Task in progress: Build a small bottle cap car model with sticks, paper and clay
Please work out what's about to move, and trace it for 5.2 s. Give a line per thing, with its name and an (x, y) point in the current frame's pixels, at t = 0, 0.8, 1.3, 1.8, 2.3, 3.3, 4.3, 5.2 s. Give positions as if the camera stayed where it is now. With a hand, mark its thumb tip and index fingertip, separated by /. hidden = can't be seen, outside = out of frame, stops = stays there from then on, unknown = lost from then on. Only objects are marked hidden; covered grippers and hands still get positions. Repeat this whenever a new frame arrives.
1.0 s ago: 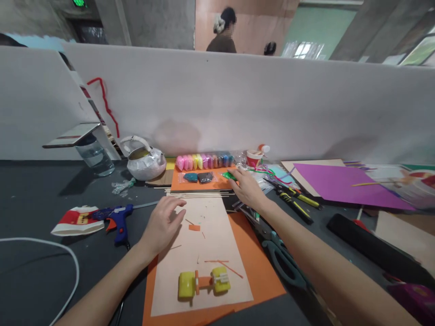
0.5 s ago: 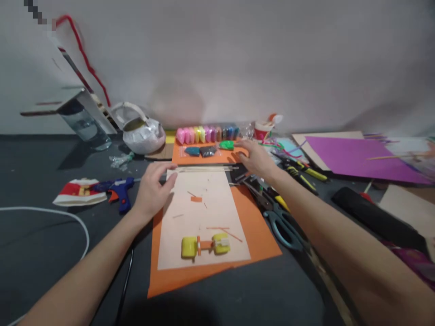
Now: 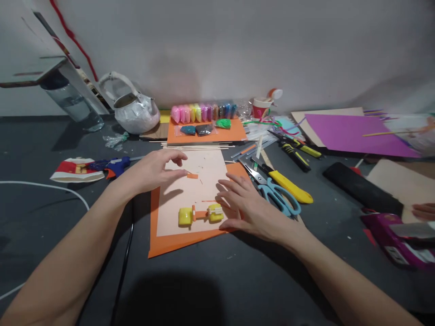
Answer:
clear plastic pack of multicolored clay: (205, 113) (205, 113) (210, 109) (209, 114) (211, 104) (203, 124) (200, 132) (200, 139)
teal clay packet: (234, 110) (234, 110) (238, 107) (236, 112) (243, 100) (252, 121) (246, 130) (242, 133)
blue clay packet: (228, 110) (228, 110) (231, 107) (229, 111) (235, 100) (238, 123) (234, 130) (231, 134)
black clay packet: (222, 111) (222, 111) (226, 108) (223, 112) (228, 100) (224, 123) (223, 130) (221, 136)
left hand: (188, 171)/(188, 161) (183, 162)/(183, 152) (189, 115)/(186, 105) (198, 114)/(196, 107) (197, 110)/(194, 98) (173, 133)/(169, 110) (170, 138)/(173, 122) (178, 151)/(178, 132)
right hand: (221, 226)/(217, 199) (230, 204)/(227, 188) (246, 194)/(237, 191) (250, 195)/(240, 191) (260, 189)/(250, 184) (321, 112)/(306, 123) (294, 115)/(281, 127) (264, 131)/(261, 129)

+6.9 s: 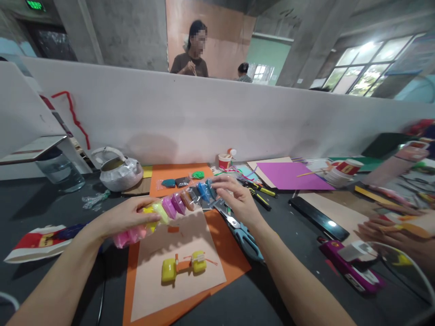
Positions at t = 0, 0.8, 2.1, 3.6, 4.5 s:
teal clay packet: (211, 189) (214, 194) (212, 191) (216, 226) (216, 226)
left hand: (161, 217)/(165, 214) (167, 219)/(171, 210) (165, 215)/(165, 213) (162, 213)/(162, 202) (166, 216)/(166, 205)
right hand: (217, 190)/(210, 190) (216, 192)/(215, 190) (212, 192)/(216, 193) (223, 187)/(218, 188) (211, 199)/(211, 198)

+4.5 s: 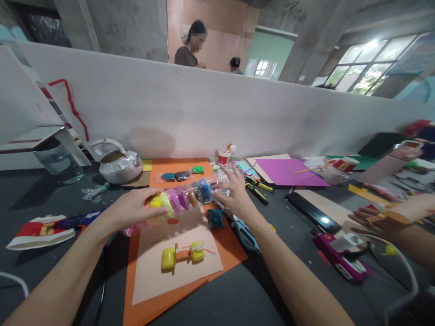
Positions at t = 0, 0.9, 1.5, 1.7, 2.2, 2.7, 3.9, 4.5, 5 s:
clear plastic pack of multicolored clay: (176, 200) (176, 199) (173, 190) (176, 197) (177, 198) (175, 198) (169, 187) (180, 197) (177, 194)
blue clay packet: (206, 190) (204, 189) (200, 182) (206, 186) (205, 186) (207, 185) (201, 178) (210, 187) (210, 189)
black clay packet: (199, 194) (198, 192) (195, 185) (199, 187) (199, 188) (199, 188) (193, 181) (202, 190) (200, 189)
left hand: (167, 207)/(167, 197) (170, 206)/(164, 199) (167, 200)/(164, 186) (168, 198)/(166, 193) (170, 200)/(168, 194) (168, 199)/(167, 194) (162, 193)/(159, 179) (174, 204)/(171, 190) (170, 200)/(166, 186)
right hand: (210, 192)/(211, 192) (211, 190)/(210, 186) (213, 184)/(212, 186) (209, 187)/(209, 187) (210, 187)/(210, 191) (216, 183)/(210, 183) (226, 178)/(222, 181) (212, 193)/(210, 182) (208, 193)/(212, 186)

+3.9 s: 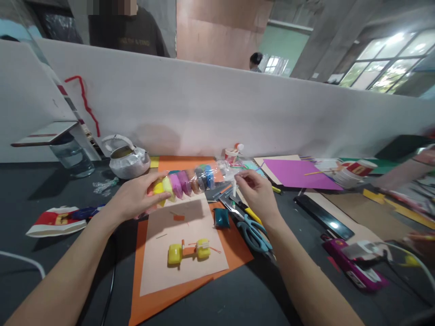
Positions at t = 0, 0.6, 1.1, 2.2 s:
clear plastic pack of multicolored clay: (177, 185) (187, 195) (184, 192) (149, 198)
blue clay packet: (209, 177) (217, 186) (217, 188) (226, 195)
black clay packet: (200, 179) (209, 189) (207, 188) (178, 182)
left hand: (171, 191)/(167, 177) (182, 201)/(178, 187) (177, 197)/(174, 183) (143, 209)/(136, 194)
right hand: (235, 178)/(231, 180) (219, 192)/(217, 181) (215, 192)/(219, 185) (224, 190)/(223, 189)

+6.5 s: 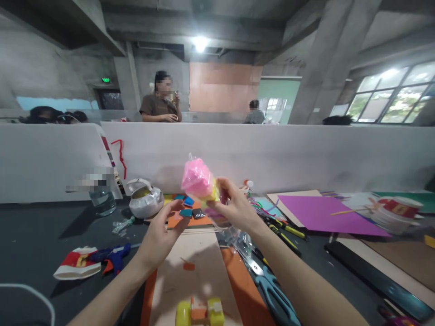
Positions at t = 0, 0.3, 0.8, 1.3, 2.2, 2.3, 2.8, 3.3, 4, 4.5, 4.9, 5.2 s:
clear plastic pack of multicolored clay: (200, 184) (204, 195) (198, 212) (182, 221) (169, 243) (169, 243) (167, 244) (165, 242) (172, 245) (171, 245) (175, 246) (177, 247)
black clay packet: hidden hidden hidden (219, 207) (205, 230) (204, 232) (202, 234) (198, 230) (204, 230) (203, 228) (207, 231) (207, 233)
left hand: (187, 213)/(184, 202) (174, 193)/(174, 186) (175, 205)/(172, 206) (157, 231)/(149, 215) (135, 244)/(134, 235) (136, 244)/(135, 236) (135, 245)/(134, 237) (135, 243)/(137, 238) (143, 250)/(149, 245) (144, 251)/(149, 245) (149, 250)/(150, 247) (151, 251)/(152, 249)
right hand: (209, 200)/(211, 187) (214, 209)/(212, 189) (218, 214)/(206, 198) (217, 217)/(217, 191) (236, 213)/(235, 218) (236, 214)/(235, 218) (233, 216)/(233, 221) (227, 230)/(223, 219) (228, 220)/(235, 226) (211, 231)/(211, 225) (209, 234)/(209, 235) (213, 233)/(210, 234)

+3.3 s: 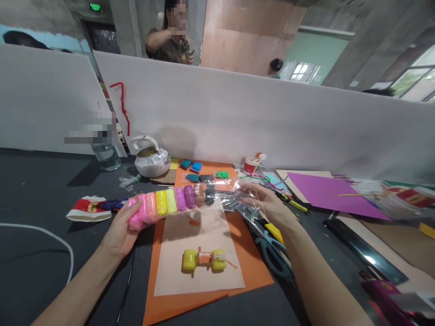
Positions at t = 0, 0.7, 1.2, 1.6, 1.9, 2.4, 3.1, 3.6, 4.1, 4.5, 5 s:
clear plastic pack of multicolored clay: (175, 201) (182, 205) (182, 204) (185, 206) (187, 207) (187, 207) (181, 202) (160, 189) (163, 191) (166, 192) (170, 196)
black clay packet: (209, 194) (215, 195) (214, 193) (217, 196) (218, 198) (219, 200) (224, 192) (232, 178) hidden hidden hidden
left hand: (145, 198)/(147, 194) (153, 206)/(158, 201) (154, 207)/(158, 202) (160, 206)/(160, 204) (163, 207)/(162, 206) (159, 205)/(158, 202) (151, 201)/(149, 195) (131, 193)/(134, 188) (132, 195)/(135, 189) (136, 194)/(138, 190) (144, 200)/(150, 195)
right hand: (241, 197)/(237, 187) (241, 188)/(248, 194) (224, 197)/(224, 191) (220, 199)/(219, 200) (223, 198)/(219, 199) (221, 198)/(216, 197) (229, 190)/(225, 191) (236, 171)/(234, 170) (214, 156)/(213, 154) (240, 169)/(236, 169) (243, 179)/(240, 171)

